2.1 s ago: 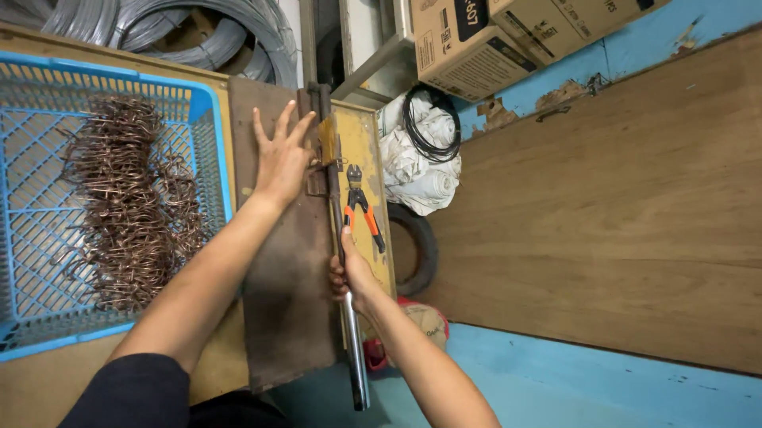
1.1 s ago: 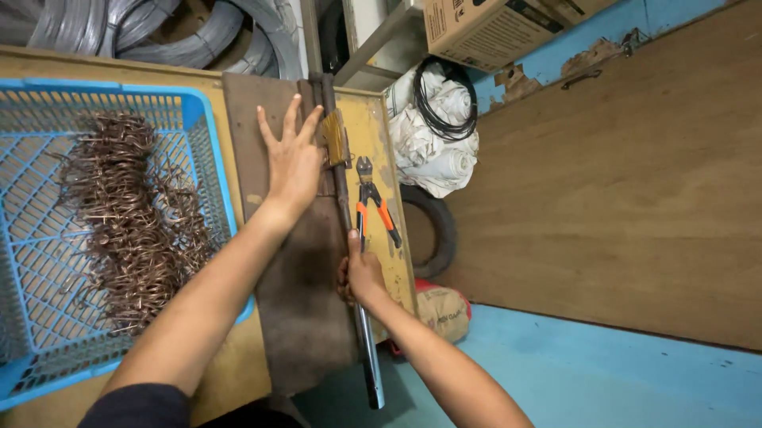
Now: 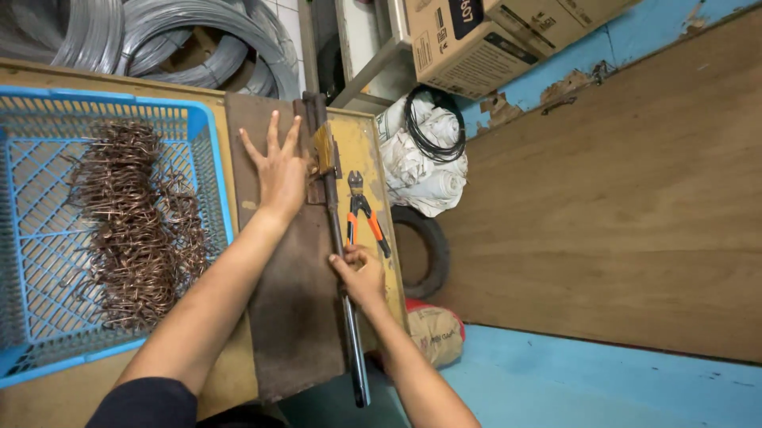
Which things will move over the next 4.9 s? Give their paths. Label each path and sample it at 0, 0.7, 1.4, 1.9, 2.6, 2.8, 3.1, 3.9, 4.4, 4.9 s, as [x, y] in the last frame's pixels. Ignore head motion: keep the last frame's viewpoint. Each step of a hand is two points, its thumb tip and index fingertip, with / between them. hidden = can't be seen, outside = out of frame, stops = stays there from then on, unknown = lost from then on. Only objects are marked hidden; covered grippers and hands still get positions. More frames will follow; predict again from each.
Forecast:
metal press lever with chrome handle: [337, 243] [358, 239] [338, 245] stops
small bunch of copper wire pieces: [314, 172] [312, 206] [235, 340] [159, 270] hidden hidden hidden hidden hidden hidden
small bunch of copper wire pieces: hidden hidden hidden hidden hidden hidden hidden outside [194, 214] [280, 213]
left hand: [312, 161]/[312, 163] [301, 208]/[300, 205] [218, 340]/[216, 335] [132, 289]/[132, 279] outside outside outside outside [157, 227]/[152, 208] [262, 221]/[266, 216]
right hand: [331, 258]/[344, 260] [353, 249]/[366, 247] [258, 338]/[257, 308] [179, 266]/[184, 256] outside outside outside outside [226, 204]/[218, 211] [301, 202]/[295, 209]

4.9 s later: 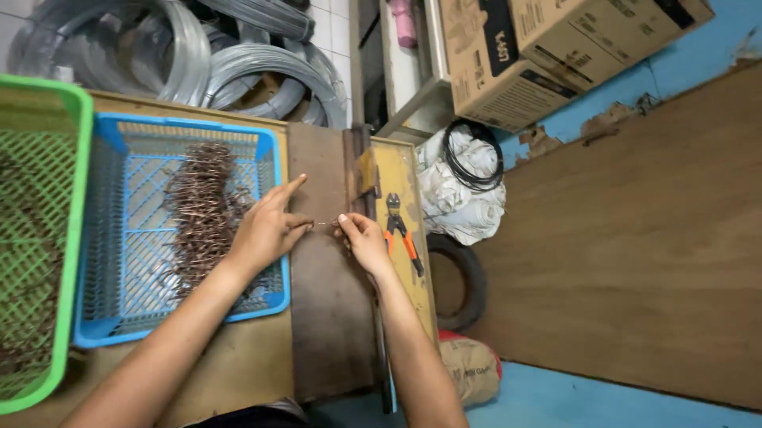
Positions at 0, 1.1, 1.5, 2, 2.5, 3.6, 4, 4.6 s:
metal press lever with chrome handle: [374, 252] [387, 266] [378, 266] [379, 269] [381, 267] [376, 259] stops
small bunch of copper wire pieces: [324, 224] [348, 194] [358, 194] stops
left hand: [308, 229]/[312, 224] [342, 195]/[342, 189] [352, 195]/[352, 188] [353, 195]/[355, 186] [354, 194]/[358, 185] [364, 190]/[357, 176] [360, 188]/[354, 179] [359, 190]/[354, 190]
right hand: [342, 216]/[337, 222] [386, 281]/[396, 280] [376, 282]/[387, 284] [383, 266]/[360, 277] [387, 251]/[367, 297] [375, 257]/[362, 297] stops

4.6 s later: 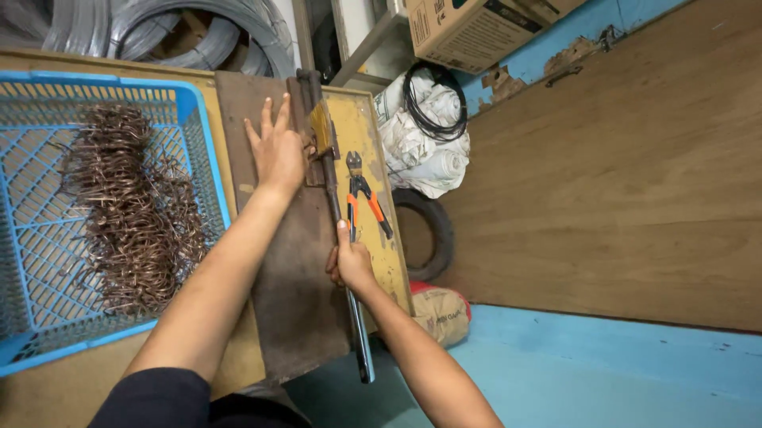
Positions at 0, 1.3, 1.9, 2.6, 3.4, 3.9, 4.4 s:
metal press lever with chrome handle: [339, 222] [361, 221] [336, 235] stops
small bunch of copper wire pieces: [311, 152] [321, 179] [260, 185] [180, 184] hidden hidden hidden
left hand: [311, 148]/[305, 147] [314, 178]/[314, 176] [253, 188]/[253, 182] [167, 195]/[161, 190] outside outside outside
right hand: [340, 223]/[323, 268] [357, 229]/[368, 226] [332, 248]/[344, 248] [193, 180]/[191, 165] [93, 176]/[78, 166] outside outside

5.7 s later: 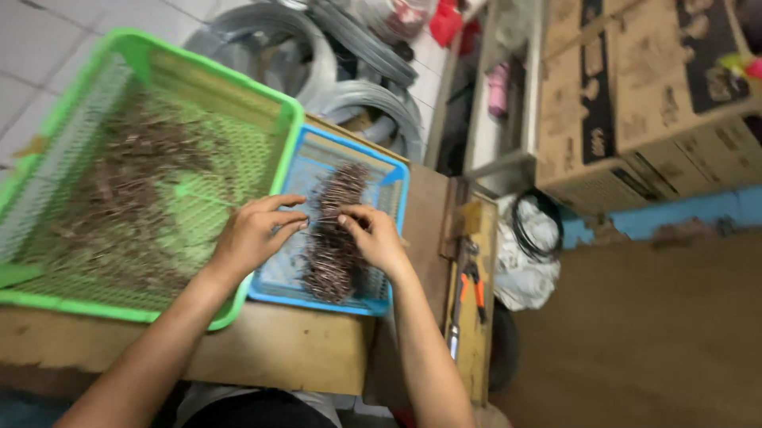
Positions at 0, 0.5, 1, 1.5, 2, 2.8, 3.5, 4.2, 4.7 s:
metal press lever with chrome handle: [458, 300] [460, 301] [462, 303] [489, 305] [490, 304] [488, 306] [470, 306] [469, 301] [469, 295]
small bunch of copper wire pieces: [324, 220] [413, 244] [440, 230] [446, 231] [454, 234] [454, 236] [459, 238] stops
left hand: [299, 227]/[308, 219] [401, 245]/[403, 241] [437, 231]/[436, 228] [441, 229]/[437, 228] [451, 231]/[446, 232] [450, 236]/[447, 234] [458, 241]/[457, 235] [461, 231]/[460, 232] [463, 236]/[462, 228]
right hand: [338, 217]/[334, 210] [450, 254]/[453, 247] [453, 316]/[460, 324] [484, 317]/[492, 324] [483, 319]/[491, 325] [481, 320]/[488, 325] [463, 316]/[465, 326] [476, 295]/[448, 331] [470, 293]/[449, 333]

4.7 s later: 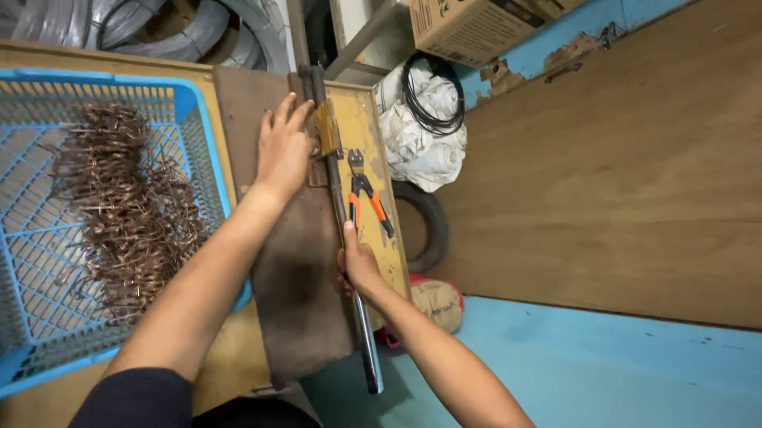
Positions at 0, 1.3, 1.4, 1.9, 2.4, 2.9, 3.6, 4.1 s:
metal press lever with chrome handle: [343, 226] [343, 232] [345, 235] [371, 226] [345, 234] [338, 241] stops
small bunch of copper wire pieces: [318, 150] [321, 155] [321, 156] [324, 165] [287, 220] hidden hidden hidden
left hand: [317, 151]/[313, 140] [318, 148]/[311, 138] [319, 149]/[310, 140] [318, 169]/[317, 161] [270, 227]/[269, 220] [223, 361]/[227, 349] [122, 247]/[129, 239] outside
right hand: [345, 221]/[337, 274] [335, 239]/[350, 242] [340, 240]/[353, 244] [366, 227]/[380, 229] [341, 243]/[356, 244] [305, 293]/[305, 266] [210, 232]/[190, 214] outside

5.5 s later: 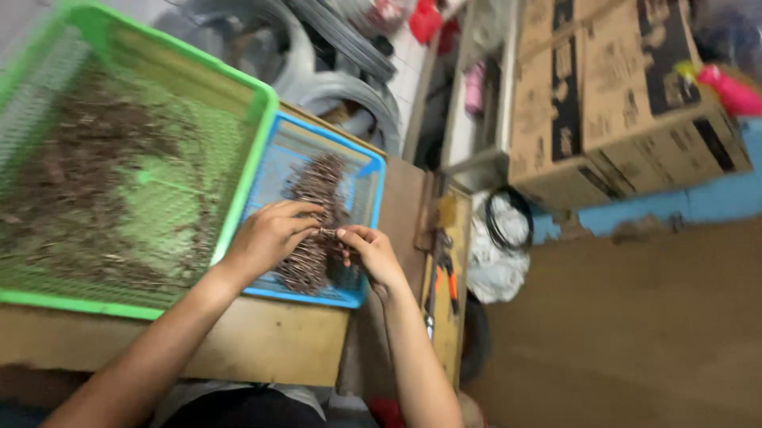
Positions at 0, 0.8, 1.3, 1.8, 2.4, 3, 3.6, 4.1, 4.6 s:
metal press lever with chrome handle: [432, 289] [432, 292] [460, 290] [458, 290] [457, 290] [455, 290] [459, 291] [449, 296] [441, 297]
small bunch of copper wire pieces: [329, 232] [427, 219] [420, 220] [421, 221] [414, 226] [429, 228] [427, 224] [427, 225] [432, 228]
left hand: [316, 232]/[321, 228] [417, 218]/[417, 214] [414, 216]/[407, 214] [415, 223]/[410, 221] [401, 225]/[401, 224] [424, 225]/[424, 230] [421, 220]/[420, 217] [421, 225]/[421, 222] [429, 227]/[430, 225]
right hand: [339, 233]/[336, 234] [425, 309]/[433, 315] [457, 307]/[464, 313] [453, 306]/[460, 313] [450, 306]/[457, 312] [450, 307]/[457, 313] [454, 306]/[461, 311] [443, 310]/[450, 314] [434, 309]/[442, 316]

